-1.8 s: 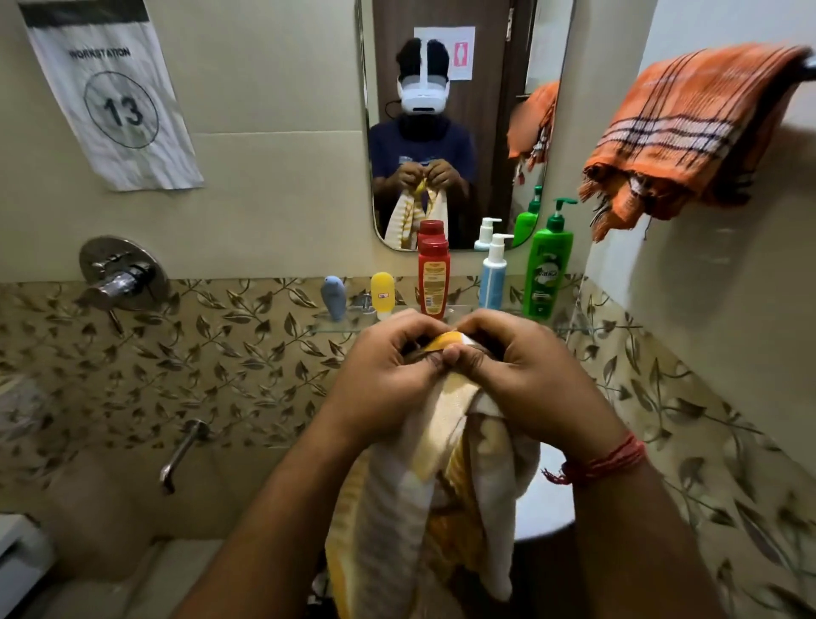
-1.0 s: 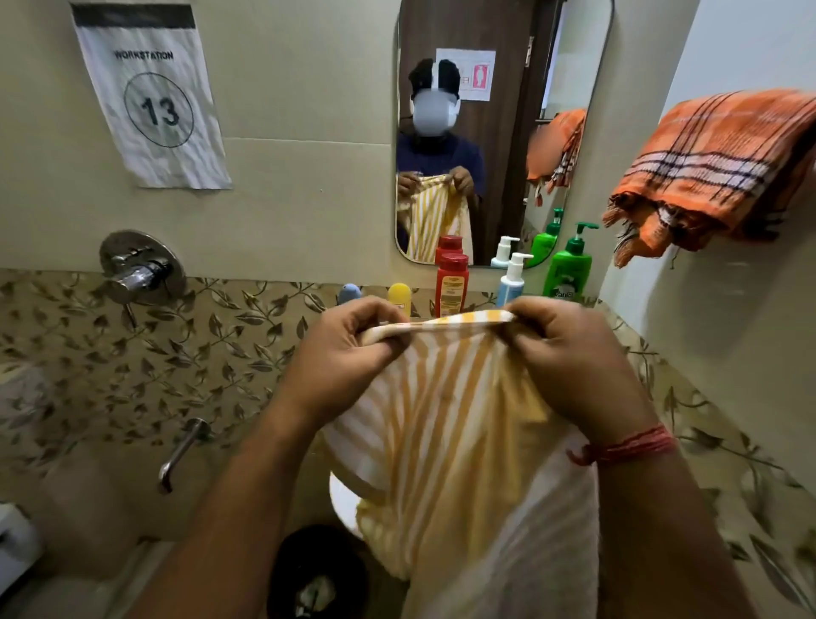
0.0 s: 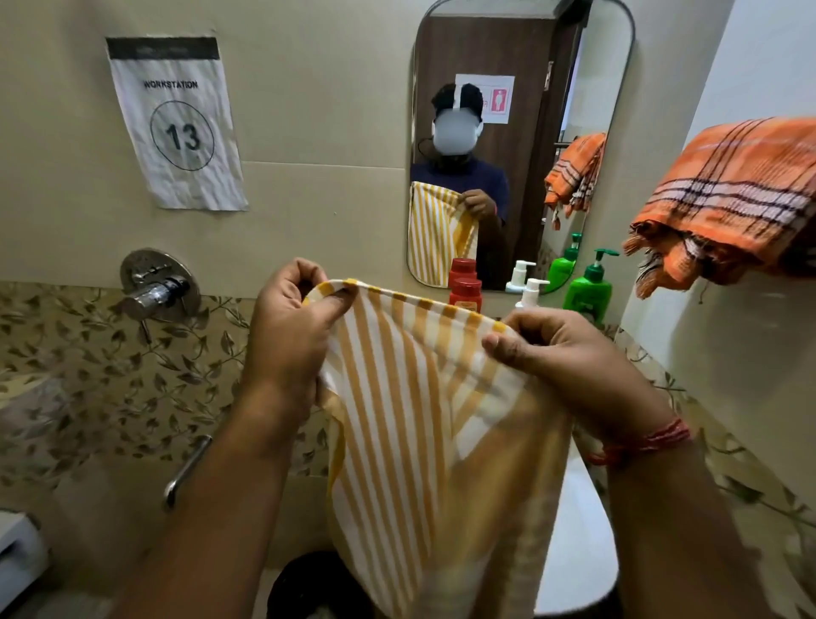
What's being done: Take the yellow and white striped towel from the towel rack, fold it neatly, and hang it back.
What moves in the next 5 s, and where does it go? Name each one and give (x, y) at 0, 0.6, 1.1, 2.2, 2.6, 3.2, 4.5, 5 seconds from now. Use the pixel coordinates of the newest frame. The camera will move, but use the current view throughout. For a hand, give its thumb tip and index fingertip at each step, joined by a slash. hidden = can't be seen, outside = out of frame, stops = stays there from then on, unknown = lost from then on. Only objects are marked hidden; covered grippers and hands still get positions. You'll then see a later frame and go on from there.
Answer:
yellow and white striped towel: (444, 447) (446, 447) (448, 466) (461, 447) (452, 426) (453, 439) (411, 436) (425, 444)
left hand: (349, 285)/(330, 291) (427, 310)/(419, 322) (477, 338)/(476, 307) (435, 315)/(432, 278) (327, 278)/(335, 280) (391, 282)/(388, 289) (416, 253)/(439, 274) (429, 325)/(426, 327)
right hand: (488, 339)/(486, 354) (445, 304)/(460, 329) (438, 305)/(436, 327) (477, 312)/(487, 333) (531, 316)/(530, 333) (477, 337)/(482, 343) (454, 335)/(444, 330) (444, 322)/(446, 338)

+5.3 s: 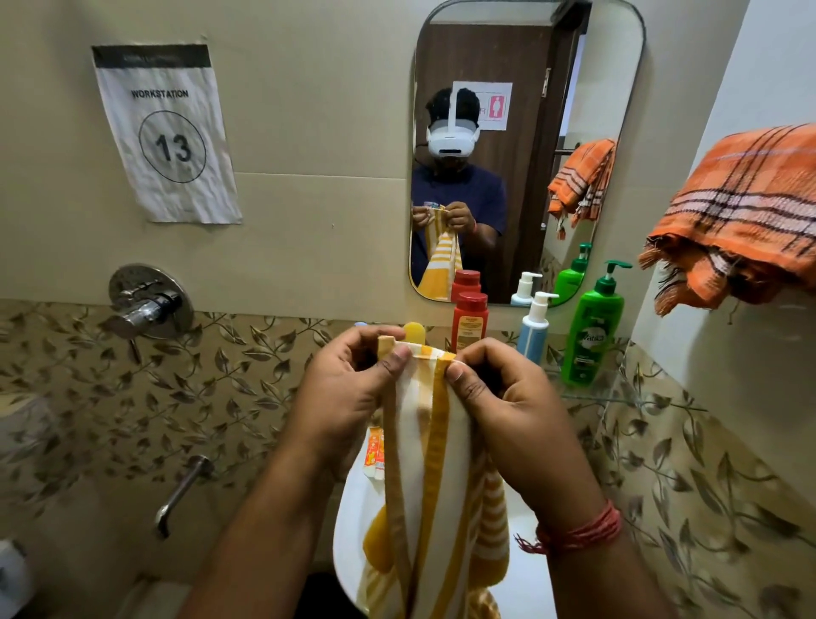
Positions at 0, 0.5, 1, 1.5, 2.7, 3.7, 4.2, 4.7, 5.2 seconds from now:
yellow and white striped towel: (431, 491) (429, 521) (436, 546) (431, 519) (442, 548) (486, 570) (441, 522) (403, 517) (404, 560)
left hand: (407, 350)/(408, 336) (425, 357)/(451, 360) (441, 377)/(464, 365) (372, 336)/(399, 341) (434, 366)/(424, 344) (478, 429)/(477, 434) (320, 318)/(324, 322) (324, 316)/(327, 319) (409, 362)/(414, 369)
right hand: (448, 364)/(446, 381) (454, 364)/(451, 371) (447, 373)/(448, 380) (449, 444)/(462, 476) (461, 424)/(455, 443) (493, 440)/(506, 471) (528, 462)/(527, 489) (517, 483)/(497, 494) (430, 419)/(415, 393)

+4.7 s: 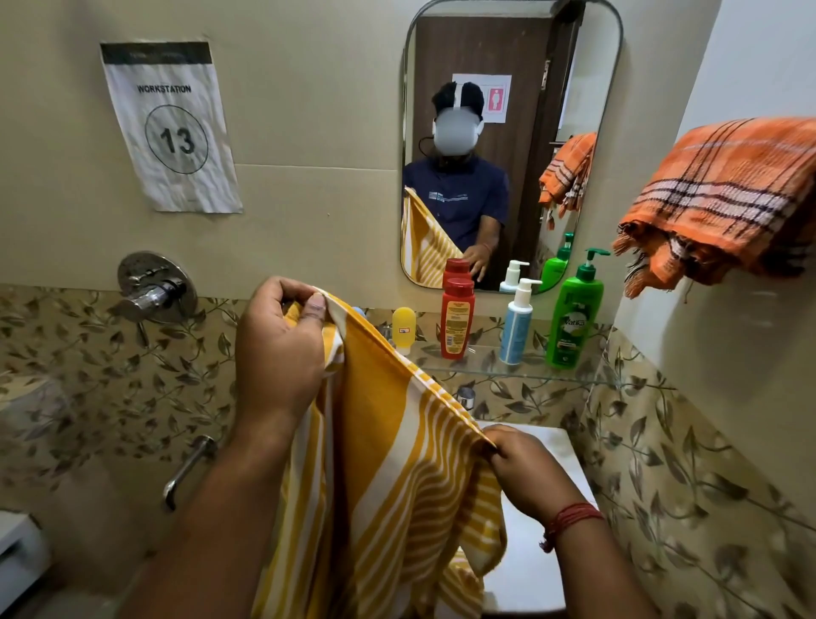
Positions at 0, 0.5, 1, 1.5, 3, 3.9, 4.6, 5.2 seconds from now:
yellow and white striped towel: (383, 472) (377, 498) (379, 501) (379, 488) (378, 473) (437, 524) (396, 500) (440, 519)
left hand: (311, 291)/(314, 293) (386, 332)/(389, 337) (382, 364)/(388, 366) (311, 297)/(314, 300) (279, 312)/(282, 312) (455, 412)/(453, 385) (343, 363)/(348, 349) (378, 378)/(369, 363)
right hand: (492, 450)/(474, 460) (404, 382)/(391, 359) (414, 374)/(401, 394) (406, 432)/(415, 449) (479, 417)/(462, 407) (463, 397)/(460, 385) (497, 439)/(517, 469) (560, 414)/(567, 408)

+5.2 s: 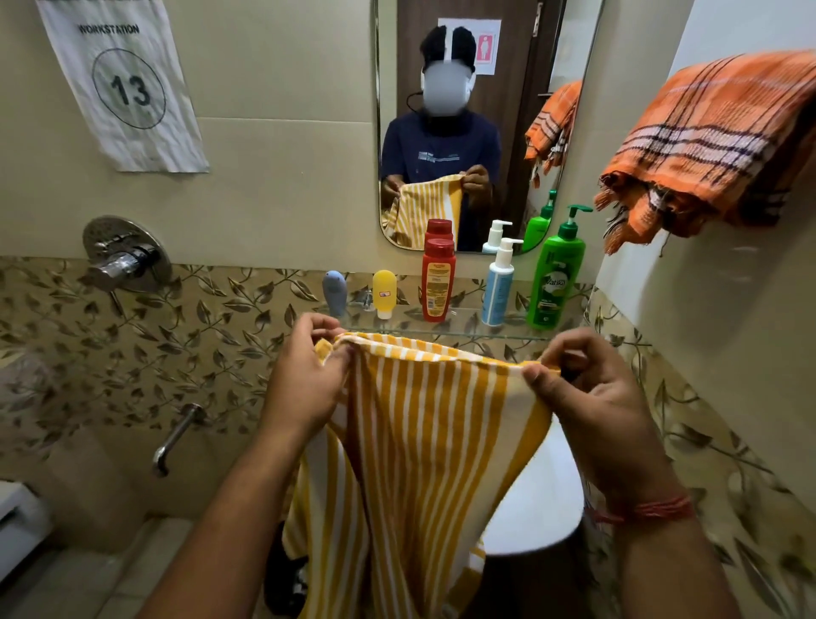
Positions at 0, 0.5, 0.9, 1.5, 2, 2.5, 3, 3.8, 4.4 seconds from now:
yellow and white striped towel: (408, 472) (428, 553) (425, 568) (379, 578) (316, 501) (294, 469) (315, 443) (398, 434) (392, 439)
left hand: (349, 339)/(339, 324) (386, 337)/(411, 348) (404, 399)/(410, 400) (350, 416)/(369, 397) (254, 331)/(260, 313) (184, 305)/(180, 286) (171, 310)/(164, 291) (216, 298)/(213, 278) (211, 300)/(213, 280)
right hand: (526, 368)/(533, 362) (431, 410)/(426, 384) (406, 415)/(419, 427) (363, 420)/(378, 426) (321, 509)/(345, 512) (382, 489)/(419, 487) (422, 405)/(455, 414) (499, 327)/(518, 334) (523, 342)/(521, 332)

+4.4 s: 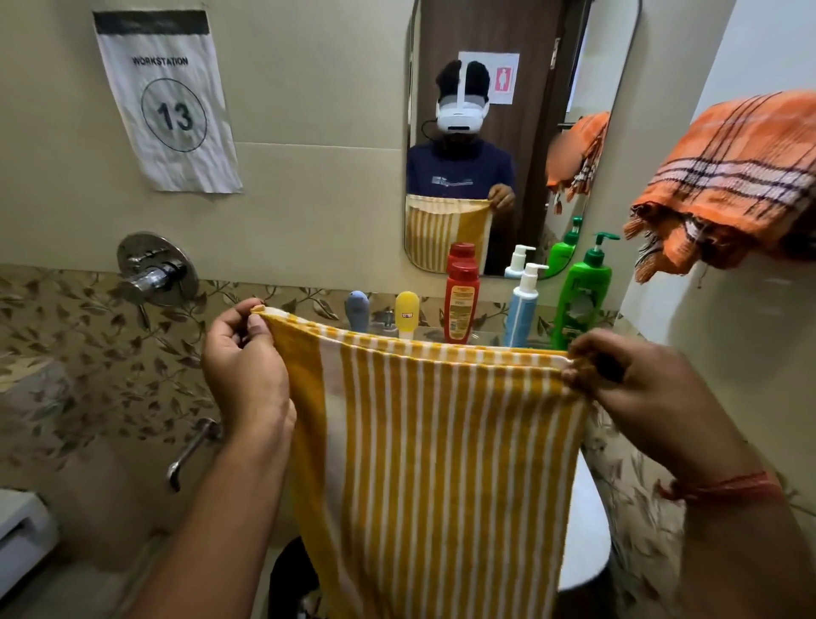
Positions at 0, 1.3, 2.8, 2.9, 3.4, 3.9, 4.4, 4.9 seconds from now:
yellow and white striped towel: (427, 466) (417, 483) (422, 462) (428, 462) (435, 471) (424, 508) (402, 516) (398, 464)
left hand: (249, 319)/(253, 299) (247, 317)/(248, 297) (259, 311)/(260, 293) (268, 309)/(268, 293) (291, 320)/(289, 305) (409, 351)/(404, 335) (407, 376)/(402, 346) (380, 345)/(375, 318)
right hand: (563, 371)/(561, 361) (566, 344)/(557, 324) (585, 309)/(591, 296) (584, 308)/(592, 295) (585, 325)/(593, 311) (425, 355)/(431, 347) (422, 404)/(427, 351) (453, 436)/(460, 374)

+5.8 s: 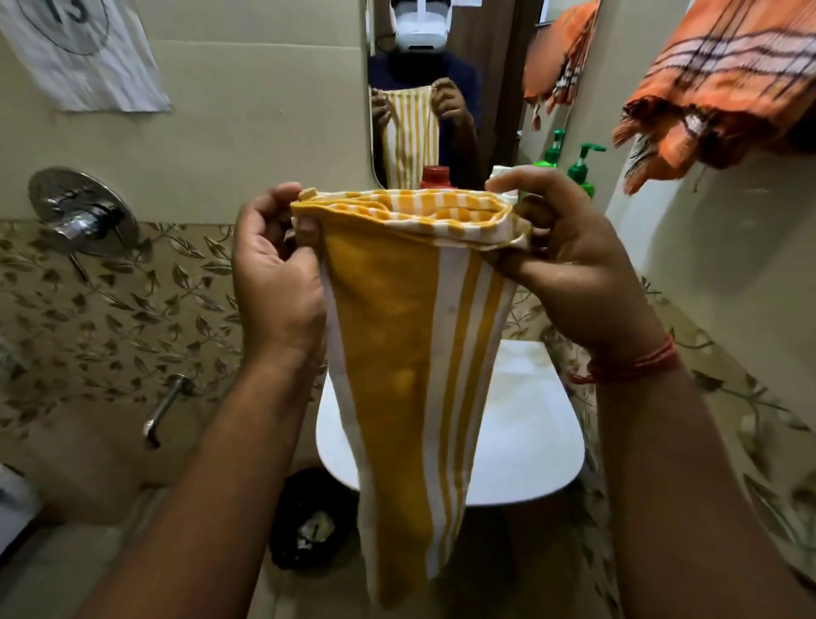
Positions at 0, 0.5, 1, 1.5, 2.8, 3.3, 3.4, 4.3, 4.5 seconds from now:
yellow and white striped towel: (408, 370) (442, 395) (430, 392) (418, 418) (467, 419) (442, 370) (435, 357) outside outside
left hand: (309, 220)/(296, 191) (393, 304)/(384, 269) (353, 350)/(411, 347) (377, 333)/(382, 310) (419, 357)/(373, 282) (378, 269)/(360, 234) (373, 254)/(357, 219) outside outside
right hand: (488, 246)/(488, 193) (509, 264)/(513, 199) (467, 351)/(465, 314) (463, 435)/(459, 391) (506, 349)/(518, 324) (505, 291)/(541, 233) (502, 277)/(541, 220) unknown

